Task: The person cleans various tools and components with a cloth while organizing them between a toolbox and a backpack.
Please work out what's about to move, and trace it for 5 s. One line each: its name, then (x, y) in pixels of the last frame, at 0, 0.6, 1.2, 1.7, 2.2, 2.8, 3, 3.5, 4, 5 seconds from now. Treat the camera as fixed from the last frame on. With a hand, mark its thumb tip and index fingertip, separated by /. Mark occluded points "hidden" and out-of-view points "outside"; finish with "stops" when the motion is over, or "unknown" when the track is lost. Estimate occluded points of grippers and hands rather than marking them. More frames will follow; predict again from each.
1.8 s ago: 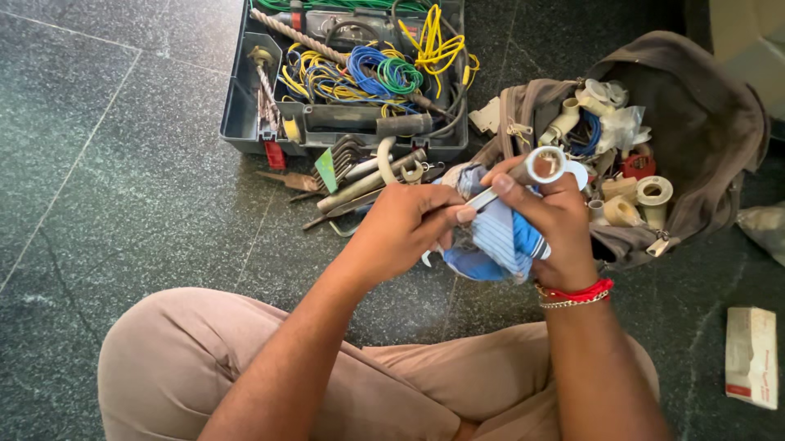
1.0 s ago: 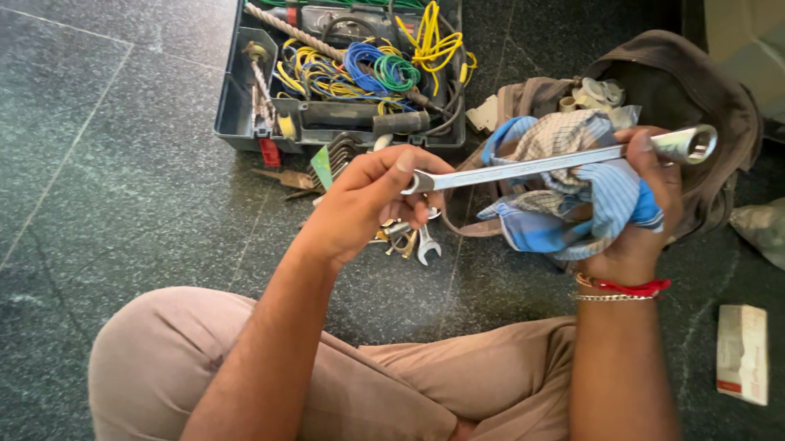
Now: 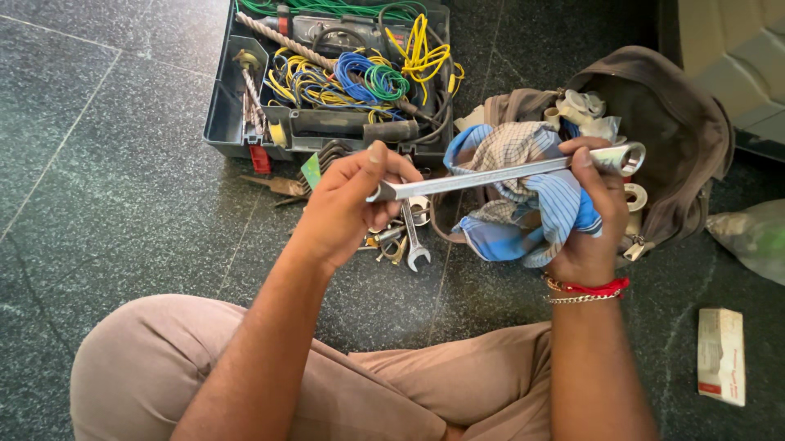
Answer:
long silver ring spanner: (503, 175) (487, 165) (498, 162) (479, 167) (435, 166) (476, 164) (473, 170) (465, 165) (468, 168) (357, 173)
blue striped cloth: (521, 192) (488, 199) (427, 213) (535, 167) (478, 177) (588, 165) (580, 165) (580, 171) (542, 203) (450, 213)
left hand: (376, 149)/(410, 181) (364, 144)/(382, 183) (368, 148)/(385, 188) (367, 146)/(389, 186) (355, 144)/(385, 187) (343, 144)/(372, 190) (349, 150)/(376, 190) (346, 146)/(372, 188) (368, 159)/(390, 198) (311, 145)/(324, 153)
right hand: (586, 151)/(575, 148) (505, 204)/(509, 143) (439, 245)/(442, 206) (544, 182)/(545, 158) (480, 196)/(480, 168) (638, 156)/(641, 134) (630, 159)/(635, 127) (576, 152)/(589, 143) (565, 156)/(573, 140) (423, 190)/(439, 194)

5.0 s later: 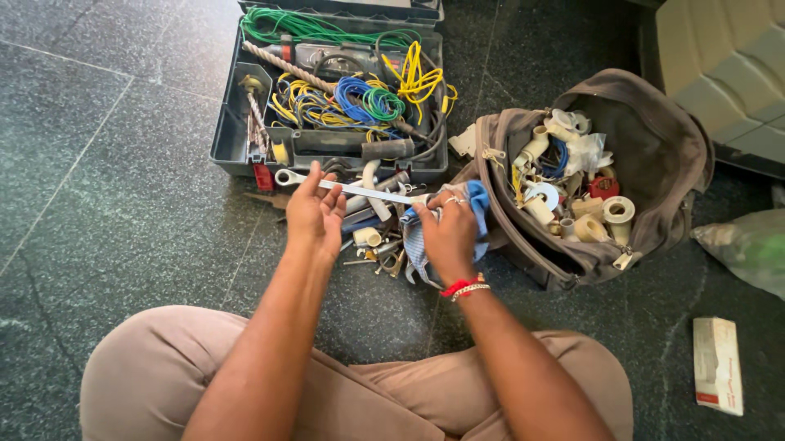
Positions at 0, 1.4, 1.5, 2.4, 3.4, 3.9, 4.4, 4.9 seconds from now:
long silver ring spanner: (356, 190) (383, 182) (390, 174) stops
blue striped cloth: (444, 227) (461, 244) (457, 247) (550, 211) (567, 239) (581, 248) (534, 256) (537, 255)
left hand: (312, 164)/(324, 171) (452, 240)/(452, 214) (454, 244)/(454, 220) (540, 219)/(549, 181) (562, 144)/(581, 125) (545, 216)/(569, 193) (565, 169)/(566, 159) (546, 166)/(540, 166)
right hand: (418, 204)/(433, 208) (473, 224)/(470, 191) (518, 215)/(512, 186) (622, 191)/(618, 168) (569, 233)/(562, 215) (577, 246)/(563, 226) (532, 242)/(527, 231) (531, 240)/(534, 239)

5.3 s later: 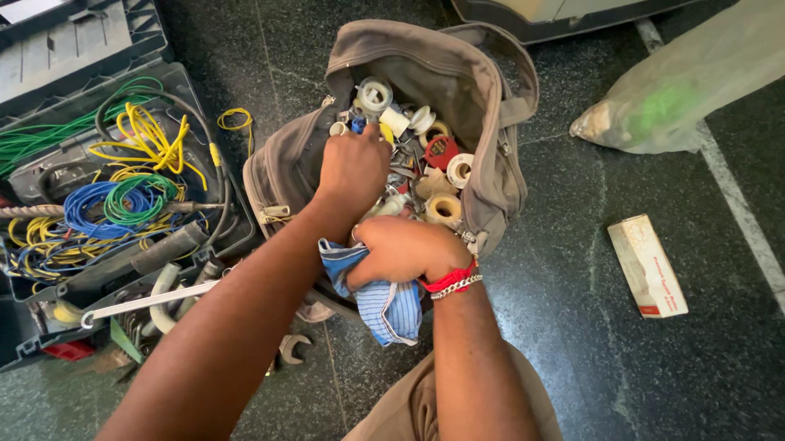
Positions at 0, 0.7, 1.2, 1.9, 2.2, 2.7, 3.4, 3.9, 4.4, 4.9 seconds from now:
blue striped cloth: (378, 296) (378, 294) (376, 296) (379, 267) (311, 254) (251, 349) (262, 314) (264, 320) (267, 317) (248, 320)
small thin metal tool: hidden hidden (337, 114) (228, 319) (234, 306) hidden hidden (220, 329) (218, 325) hidden
left hand: (376, 160)/(374, 161) (367, 143)/(369, 130) (340, 121)/(338, 121) (219, 324)/(232, 311) (228, 326)/(237, 303) (231, 342)/(220, 305) (242, 329)/(248, 300) (230, 323)/(244, 319) (246, 332)/(252, 323) (227, 327)/(239, 316)
right hand: (356, 286)/(366, 270) (354, 286)/(361, 271) (351, 287)/(365, 267) (353, 260)/(351, 229) (316, 229)/(311, 209) (228, 365)/(226, 327) (238, 286)/(237, 285) (260, 268)/(262, 265) (259, 273)/(256, 269) (242, 293)/(243, 282)

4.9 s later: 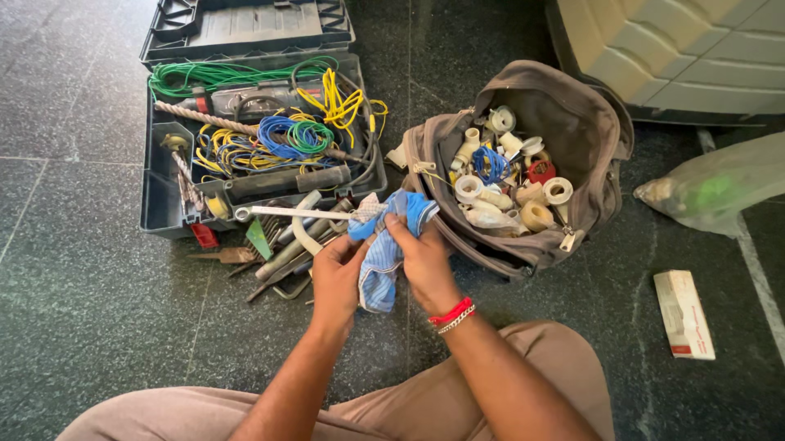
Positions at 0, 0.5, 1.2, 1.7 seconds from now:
blue striped cloth: (386, 243) (382, 240) (396, 233) (369, 249)
left hand: (370, 242)/(377, 239) (355, 235)/(360, 229) (349, 233)/(357, 229) (357, 238)/(358, 229)
right hand: (392, 219)/(392, 213) (389, 218)/(385, 209) (417, 199)/(408, 190) (368, 233)/(367, 225)

